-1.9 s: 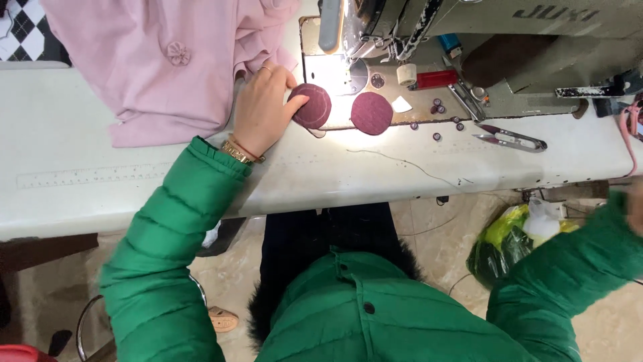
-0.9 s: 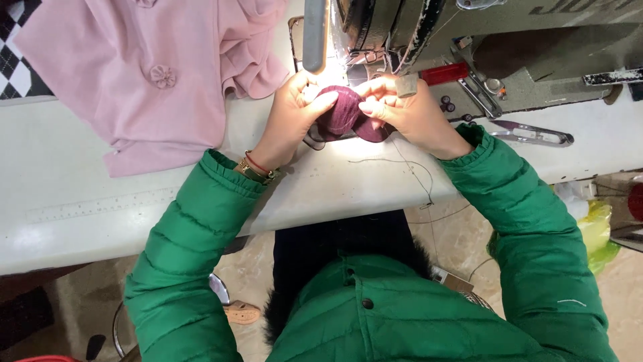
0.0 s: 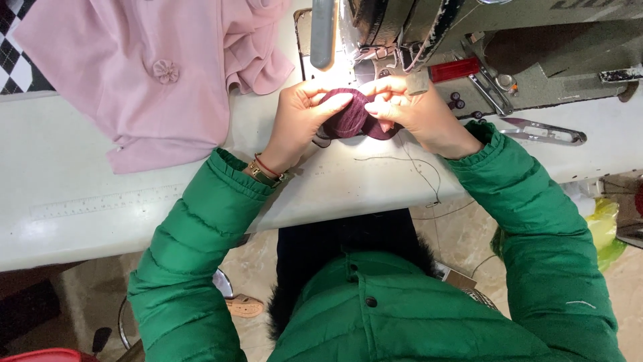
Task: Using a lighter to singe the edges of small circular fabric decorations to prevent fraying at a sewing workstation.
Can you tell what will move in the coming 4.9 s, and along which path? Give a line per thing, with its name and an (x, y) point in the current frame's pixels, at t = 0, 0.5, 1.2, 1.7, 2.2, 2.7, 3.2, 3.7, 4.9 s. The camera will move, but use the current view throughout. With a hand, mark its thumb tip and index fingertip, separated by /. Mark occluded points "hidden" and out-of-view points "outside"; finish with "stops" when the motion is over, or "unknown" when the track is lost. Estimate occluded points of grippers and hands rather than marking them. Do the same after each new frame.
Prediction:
left hand: (348, 96)/(346, 86) (350, 95)/(351, 89) (351, 98)/(351, 91) (356, 102)/(357, 92) (351, 98)/(353, 93) (352, 99)/(352, 92) (356, 108)/(357, 97) (353, 98)/(352, 93) (357, 107)/(357, 95)

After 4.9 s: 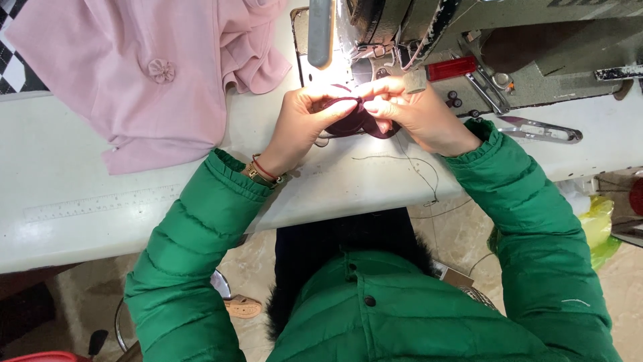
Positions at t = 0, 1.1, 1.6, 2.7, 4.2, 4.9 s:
left hand: (354, 107)/(354, 95) (356, 108)/(355, 99) (356, 100)/(354, 93) (354, 103)/(352, 97) (352, 96)/(348, 86) (352, 93)/(349, 85)

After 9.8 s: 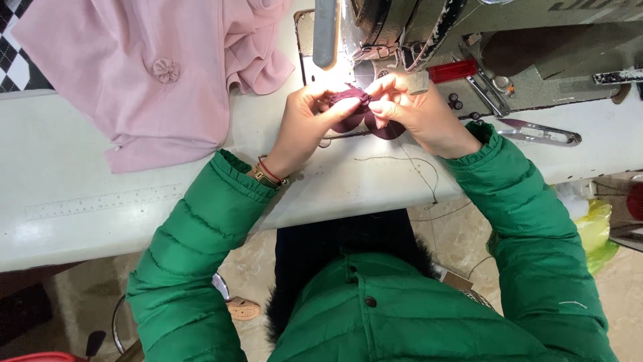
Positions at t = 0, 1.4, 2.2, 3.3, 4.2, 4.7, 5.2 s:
left hand: (366, 109)/(359, 102) (355, 93)/(354, 89) (357, 102)/(352, 95) (350, 96)/(349, 91) (354, 97)/(350, 87) (360, 103)/(354, 96) (360, 99)/(356, 92)

